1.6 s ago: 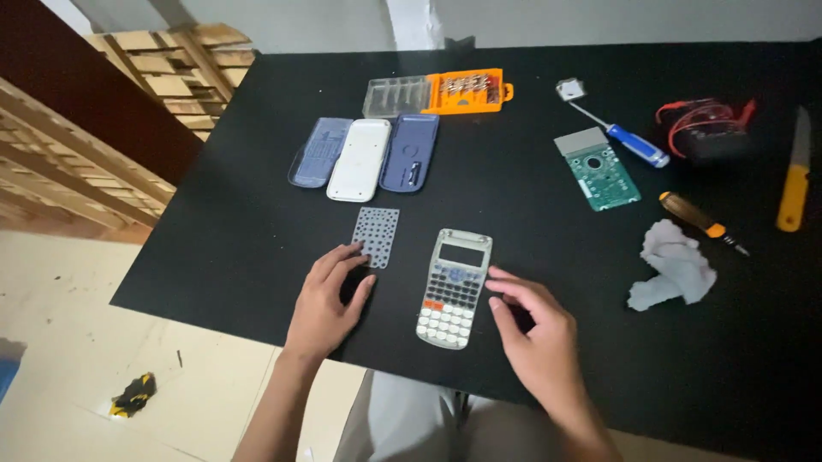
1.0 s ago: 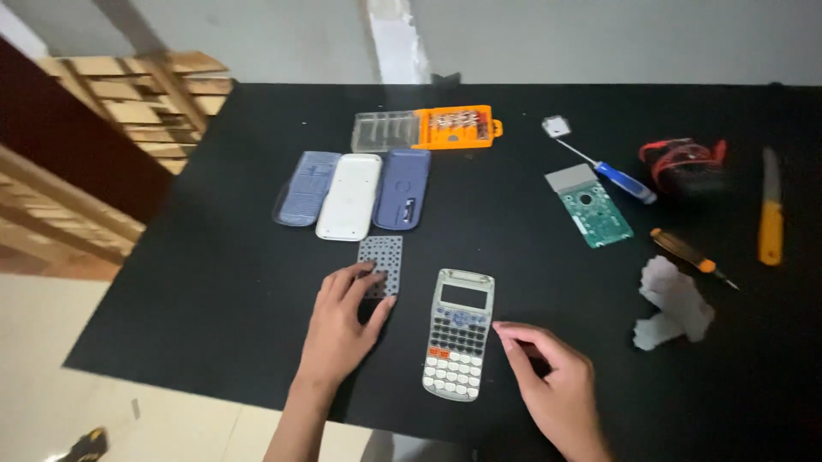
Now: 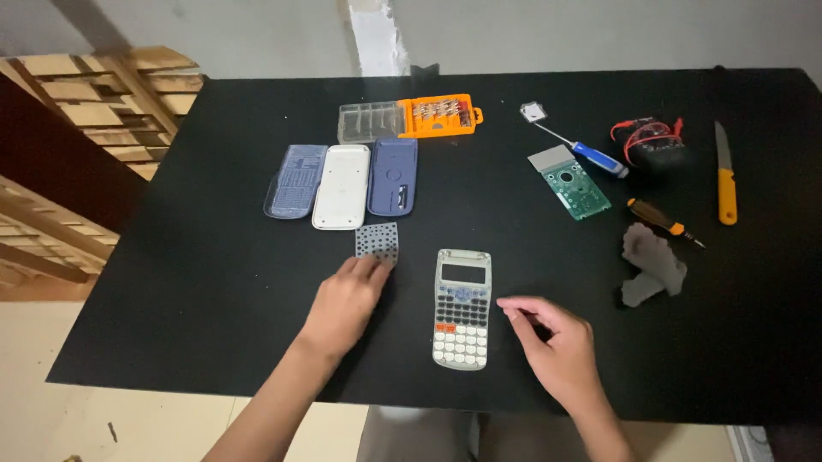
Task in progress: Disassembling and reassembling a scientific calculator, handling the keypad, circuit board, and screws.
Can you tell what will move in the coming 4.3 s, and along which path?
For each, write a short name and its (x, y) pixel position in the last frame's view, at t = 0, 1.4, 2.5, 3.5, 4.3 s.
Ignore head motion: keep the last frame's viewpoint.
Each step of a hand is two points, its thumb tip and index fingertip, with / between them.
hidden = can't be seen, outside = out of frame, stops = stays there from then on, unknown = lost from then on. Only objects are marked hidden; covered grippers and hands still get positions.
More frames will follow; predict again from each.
gray rubber keypad membrane: (378, 244) (469, 350) (462, 323) (464, 329) (464, 329)
left hand: (369, 289)/(389, 261) (451, 372)/(447, 368) (447, 320)/(441, 311) (443, 333)/(439, 318) (445, 335)/(437, 315)
right hand: (512, 312)/(499, 305) (489, 362)/(500, 328) (483, 334)/(491, 281) (486, 348)/(486, 314) (486, 346)/(482, 319)

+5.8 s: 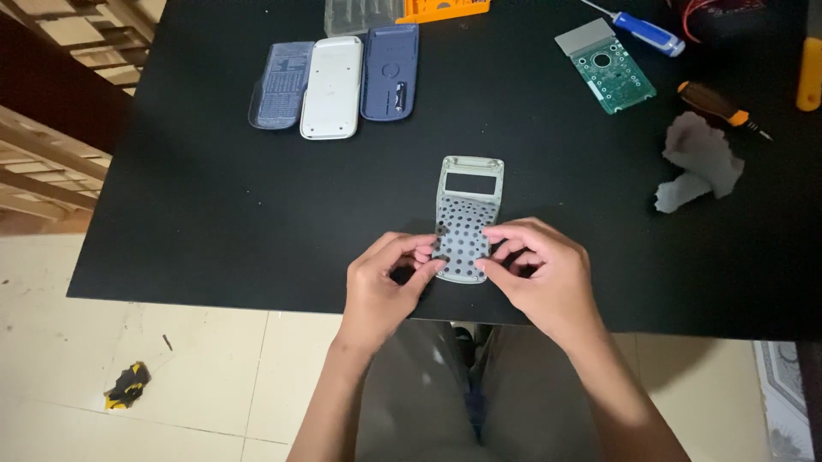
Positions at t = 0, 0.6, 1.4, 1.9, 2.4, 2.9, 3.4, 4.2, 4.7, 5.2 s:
left hand: (439, 263)/(434, 236) (437, 268)/(443, 253) (509, 302)/(483, 224) (510, 308)/(484, 221) (499, 299)/(475, 218) (484, 277)/(459, 213) (485, 302)/(467, 225) (469, 289)/(453, 236) (473, 278)/(445, 226) (467, 274)/(451, 224)
right hand: (484, 262)/(481, 230) (482, 262)/(482, 235) (502, 241)/(496, 225) (485, 252)/(487, 202) (485, 248)/(491, 203) (488, 248)/(488, 206) (487, 252)/(489, 211) (484, 247)/(475, 231) stops

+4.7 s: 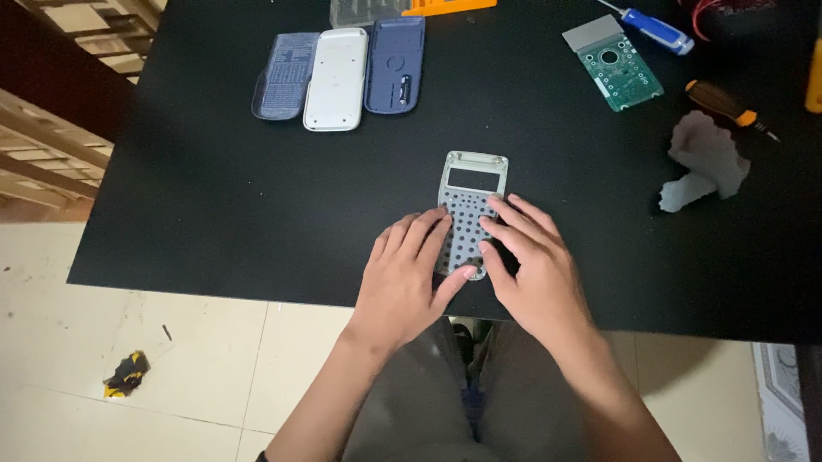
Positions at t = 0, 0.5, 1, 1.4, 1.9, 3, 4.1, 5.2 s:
gray rubber keypad membrane: (466, 235) (467, 234) (466, 235) (465, 233) (465, 233) (465, 233) (465, 233) (466, 209)
calculator front housing with keys: (470, 216) (470, 216) (470, 216) (470, 216) (470, 216) (470, 216) (470, 216) (467, 192)
green circuit board with LCD: (613, 64) (613, 64) (613, 64) (613, 64) (613, 64) (613, 64) (600, 49) (569, 101)
left hand: (474, 272)/(447, 220) (468, 269)/(452, 219) (462, 280)/(447, 236) (462, 278)/(456, 242) (460, 284)/(450, 257) (459, 280)/(454, 253) (462, 278)/(453, 250) (463, 252)/(455, 227)
right hand: (484, 243)/(479, 222) (483, 242)/(477, 221) (483, 242)/(478, 222) (480, 246)/(471, 229) (477, 254)/(474, 233) (478, 257)/(471, 236) (577, 92)/(612, 53) (560, 128)/(587, 87)

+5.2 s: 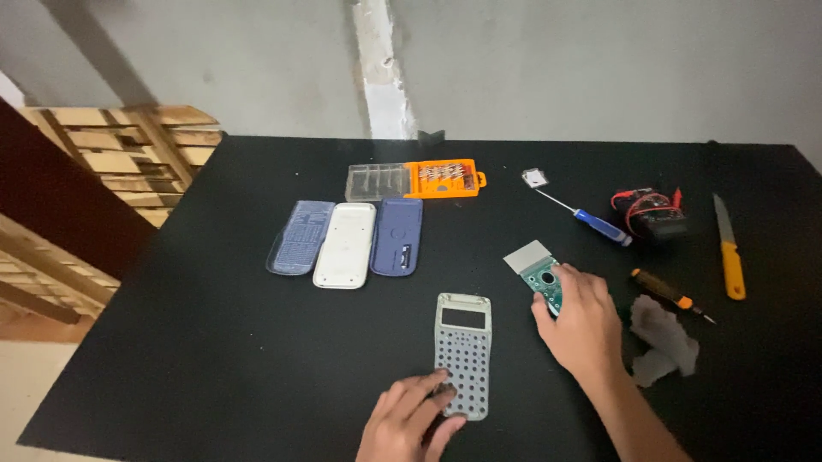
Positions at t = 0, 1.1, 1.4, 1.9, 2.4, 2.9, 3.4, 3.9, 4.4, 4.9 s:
gray rubber keypad membrane: (462, 372) (466, 302) stops
calculator front housing with keys: (462, 355) (466, 287) stops
green circuit board with LCD: (545, 278) (595, 383) outside (563, 456) outside (562, 461) outside outside (544, 440) (545, 454)
crumpled gray tissue: (663, 340) (663, 340) (663, 340) (663, 340) (659, 345) (620, 391) (575, 408) (539, 442) (533, 461) outside
left hand: (462, 420)/(453, 393) (557, 406)/(556, 387) (562, 408)/(588, 401) (555, 395)/(584, 404) (524, 392)/(589, 418) (528, 395)/(555, 366) (523, 395)/(572, 385) (511, 393)/(566, 375) (506, 388)/(559, 373) (519, 400)/(535, 368)
right hand: (539, 298)/(557, 268) (633, 346)/(605, 351) (602, 447)/(593, 426) (649, 389)/(667, 359) (652, 367)/(673, 366) (629, 421)/(650, 426) (587, 429)/(575, 385) (547, 461)/(543, 411) outside/(534, 435) outside

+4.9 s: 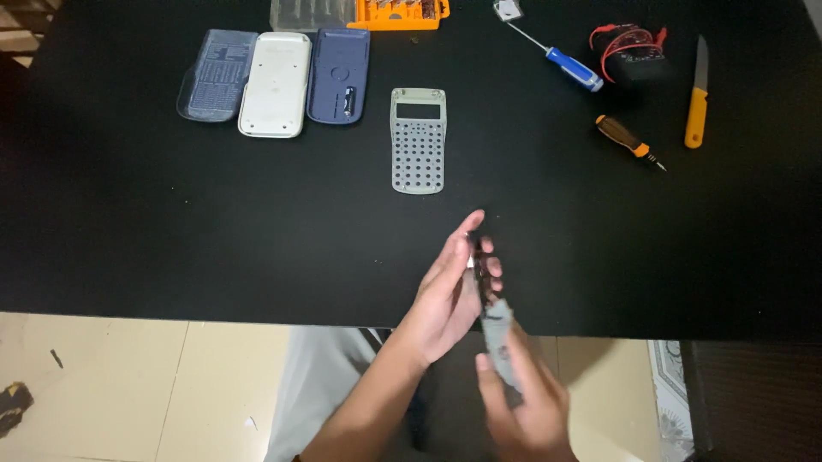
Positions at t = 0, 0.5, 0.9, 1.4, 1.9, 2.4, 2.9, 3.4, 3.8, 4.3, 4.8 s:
green circuit board with LCD: (480, 285) (491, 289) (479, 299) (488, 296) (497, 293) (498, 294) (447, 263) (405, 208) (423, 117) (441, 97) (425, 118)
crumpled gray tissue: (501, 340) (547, 346) (596, 301) (488, 282) (500, 291) (507, 323) (622, 287) (582, 197) stops
left hand: (462, 241)/(482, 214) (466, 246)/(488, 215) (457, 246)/(488, 211) (460, 263)/(522, 228) (454, 253)/(514, 226) (450, 246)/(508, 221) (379, 201)/(446, 169) (377, 146)/(412, 127) (401, 41)/(444, 24) (399, 32)/(420, 15) (407, 63)/(402, 46)
right hand: (484, 363)/(496, 323) (522, 338)/(535, 324) (583, 303)/(608, 289) (521, 302)/(541, 239) (486, 345)/(491, 280) (494, 378)/(500, 310) (652, 300)/(645, 308) (556, 189)/(605, 129) (443, 114)/(448, 90) (457, 83)/(456, 66) (441, 122)/(449, 103)

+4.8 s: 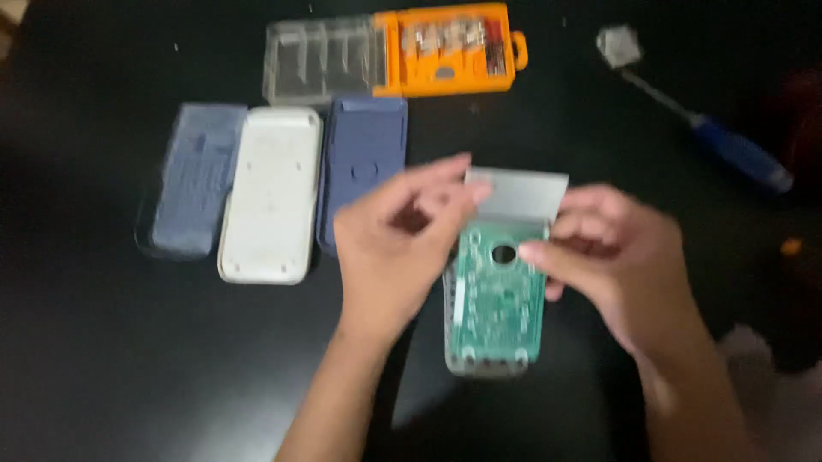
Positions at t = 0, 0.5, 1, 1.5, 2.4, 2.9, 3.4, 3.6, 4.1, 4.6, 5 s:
green circuit board with LCD: (502, 266) (496, 289) (489, 295) stops
left hand: (479, 199)/(469, 163) (494, 243)/(487, 198) (487, 253)/(485, 210) (483, 255)/(484, 212) (478, 263)/(474, 232) (481, 274)/(484, 223) (480, 270)/(479, 212) (484, 266)/(479, 213) (483, 261)/(461, 227) (475, 291)/(465, 226) (476, 293)/(471, 233)
right hand: (522, 254)/(533, 218) (512, 275)/(521, 237) (507, 285)/(516, 247) (504, 300)/(513, 250) (500, 296)/(511, 241) (501, 296)/(512, 232) (500, 297)/(510, 208) (500, 296)/(511, 215) (503, 302)/(507, 222) (502, 298)/(507, 221) (510, 276)/(507, 218)

